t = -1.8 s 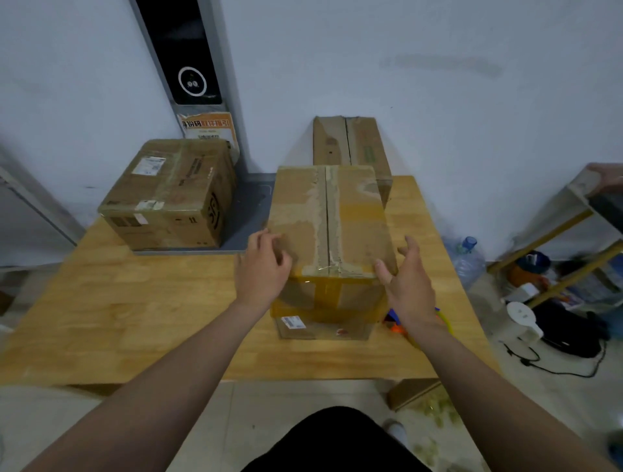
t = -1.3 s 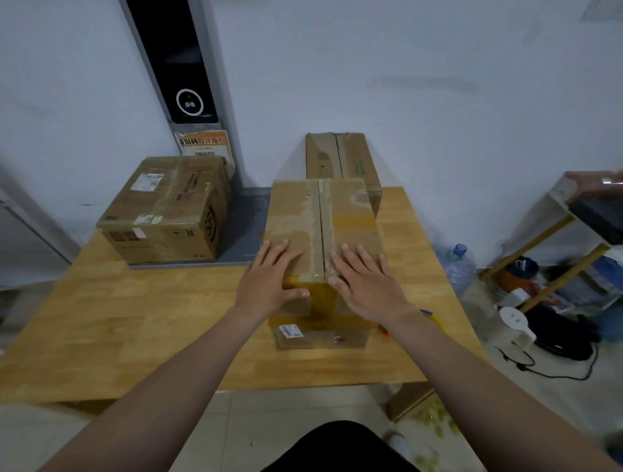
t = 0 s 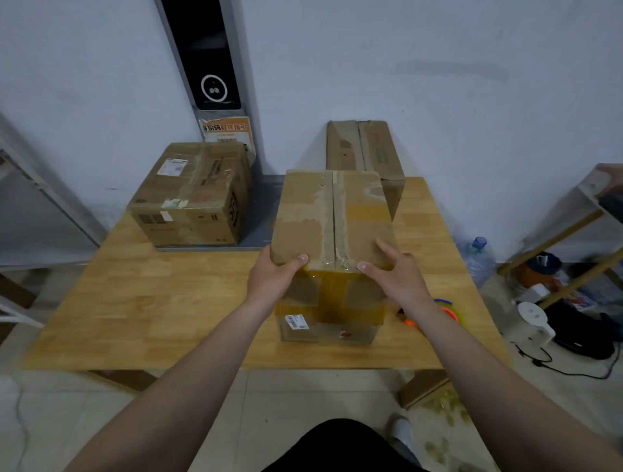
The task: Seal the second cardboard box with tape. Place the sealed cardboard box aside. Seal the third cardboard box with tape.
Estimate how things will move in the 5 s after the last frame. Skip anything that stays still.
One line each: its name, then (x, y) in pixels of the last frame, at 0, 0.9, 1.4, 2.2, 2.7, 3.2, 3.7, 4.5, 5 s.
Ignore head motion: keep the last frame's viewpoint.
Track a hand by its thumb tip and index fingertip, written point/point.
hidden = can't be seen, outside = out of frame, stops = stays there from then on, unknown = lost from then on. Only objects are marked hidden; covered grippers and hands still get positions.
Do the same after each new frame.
cardboard box with yellow tape: (333, 255) (275, 211) (271, 171) (265, 167) (263, 162) stops
cardboard box with green and red print: (365, 158) (365, 158) (365, 158) (365, 158) (365, 158) (372, 156) (367, 162) (368, 221) (333, 261)
left hand: (305, 252)/(284, 245) (250, 198)/(237, 186) (257, 152)/(235, 147) (256, 161)/(247, 141) (332, 173)/(330, 147) (354, 167)/(347, 154) (357, 176)/(343, 161) (342, 235)/(338, 216) (334, 270)/(316, 254)
right hand: (359, 261)/(377, 238) (284, 210)/(297, 191) (275, 157)/(286, 141) (286, 154)/(291, 138) (381, 177)/(392, 160) (390, 163)/(395, 152) (377, 176)/(383, 161) (380, 243)/(387, 222) (350, 265)/(346, 259)

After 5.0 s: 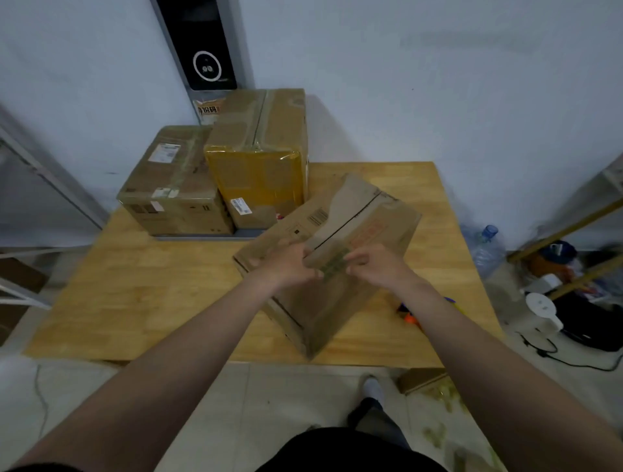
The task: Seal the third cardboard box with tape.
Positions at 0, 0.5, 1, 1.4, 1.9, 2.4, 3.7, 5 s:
cardboard box with green and red print: (328, 261) (315, 254) (296, 245) stops
blue and orange tape dispenser: (417, 315) (417, 315) (417, 315) (417, 315) (423, 328) (429, 236) (311, 173) (289, 208)
left hand: (328, 274)/(310, 253) (275, 289)/(296, 254) (351, 242)/(366, 228) (419, 240)/(426, 237) (418, 248)/(421, 249) (409, 193)/(411, 189) (269, 172)/(256, 167) (190, 226)/(179, 208)
right hand: (345, 268)/(341, 260) (344, 261)/(337, 256) (417, 246)/(405, 243) (455, 293)/(453, 284) (453, 312)/(444, 304) (459, 238)/(454, 217) (341, 176)/(318, 138) (308, 207)/(289, 177)

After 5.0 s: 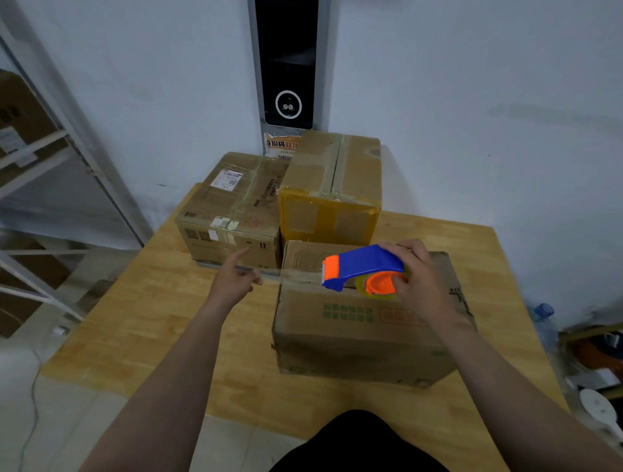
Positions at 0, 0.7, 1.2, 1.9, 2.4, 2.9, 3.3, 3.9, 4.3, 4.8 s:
cardboard box with green and red print: (368, 316) (368, 316) (368, 316) (366, 314) (369, 312) (369, 313) (374, 312) (378, 313) stops
blue and orange tape dispenser: (365, 269) (362, 262) (362, 271) (362, 274) (365, 273) (366, 270) (381, 267) (447, 271) (444, 270) (440, 274)
left hand: (257, 271)/(247, 249) (256, 266)/(245, 246) (275, 281)/(264, 264) (275, 268)/(273, 268) (287, 263)/(281, 270) (287, 263)/(276, 267) (290, 262)/(279, 265) (291, 262)/(278, 266) (313, 283)/(295, 267) (360, 301)/(328, 276)
right hand: (397, 276)/(383, 242) (395, 268)/(381, 236) (395, 280)/(380, 246) (392, 280)/(379, 245) (389, 281)/(381, 244) (391, 279)/(379, 242) (405, 275)/(392, 239) (471, 279)/(464, 246) (469, 276)/(458, 246) (464, 279)/(452, 248)

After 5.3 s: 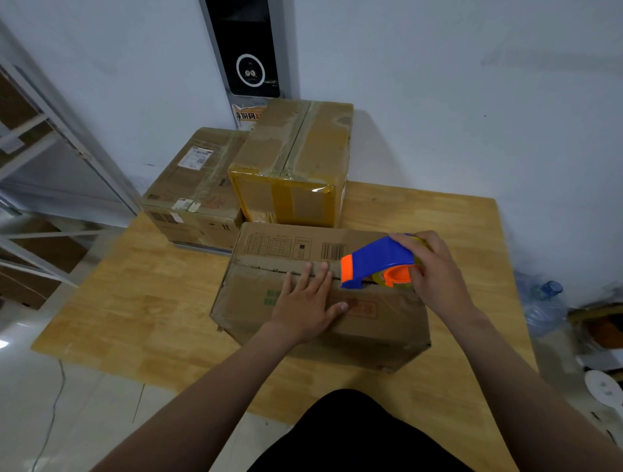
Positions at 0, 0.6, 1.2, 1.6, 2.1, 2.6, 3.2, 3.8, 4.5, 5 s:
cardboard box with green and red print: (323, 297) (324, 299) (307, 301) (303, 304) (308, 307) (309, 304) (312, 306) (315, 309) stops
blue and orange tape dispenser: (380, 262) (379, 261) (361, 272) (364, 272) (382, 275) (424, 285) (426, 281) (433, 285) (478, 294) (487, 296)
left hand: (344, 301)/(330, 268) (275, 276)/(244, 256) (331, 311)/(315, 272) (339, 346)/(313, 268) (341, 344)/(313, 264) (342, 340)/(312, 267) (405, 326)/(373, 275) (401, 328)/(370, 280) (415, 323)/(371, 278) (416, 306)/(398, 276)
right hand: (412, 265)/(395, 231) (415, 266)/(398, 232) (401, 282)/(378, 242) (401, 283)/(379, 241) (421, 285)/(399, 243) (455, 291)/(441, 253) (456, 283)/(438, 246) (466, 290)/(447, 249) (508, 302)/(490, 263) (517, 303)/(501, 265)

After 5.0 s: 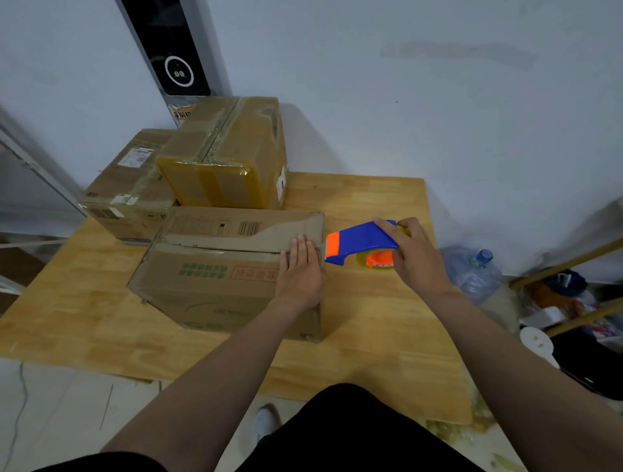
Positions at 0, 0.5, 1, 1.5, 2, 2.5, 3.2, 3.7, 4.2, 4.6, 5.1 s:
cardboard box with green and red print: (234, 272) (240, 270) (243, 270) (241, 268) (244, 265) (247, 260) (230, 265) (234, 263) (230, 264) (233, 264) (237, 265)
blue and orange tape dispenser: (364, 243) (387, 250) (378, 250) (369, 254) (391, 305) (373, 326) (365, 324) stops
left hand: (320, 263)/(307, 240) (321, 262)/(316, 237) (321, 267)/(343, 244) (323, 267)/(340, 247) (322, 267)/(344, 251) (318, 272)/(347, 260) (255, 254)/(261, 245) (214, 260)/(216, 240) (195, 251)/(177, 235) (191, 254)/(168, 233) (193, 252)/(169, 215)
right hand: (397, 250)/(378, 218) (419, 259)/(404, 224) (405, 255)/(386, 223) (403, 258)/(380, 223) (414, 298)/(398, 274) (398, 320)/(388, 307) (333, 239)/(320, 223) (229, 262)/(244, 245) (270, 261)/(307, 247) (284, 258)/(328, 242) (285, 260)/(332, 244)

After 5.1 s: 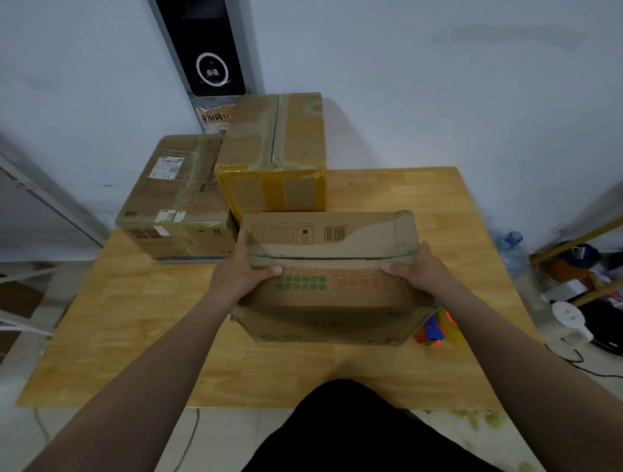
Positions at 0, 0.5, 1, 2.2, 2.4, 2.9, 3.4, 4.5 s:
cardboard box with green and red print: (329, 276) (327, 275) (327, 278) (342, 303) (348, 317) (357, 341) (375, 336) (405, 271)
left hand: (282, 267)/(244, 229) (326, 275)/(324, 257) (284, 277)/(246, 249) (437, 330)/(373, 289) (459, 344)/(382, 297) (439, 400)/(395, 337) (371, 415)/(360, 359) (372, 325)/(376, 294)
right hand: (382, 266)/(421, 243) (337, 273)/(344, 253) (377, 267)/(417, 243) (428, 313)/(425, 280) (432, 299)/(431, 281) (422, 340)/(418, 284) (424, 359)/(432, 327) (440, 319)/(459, 320)

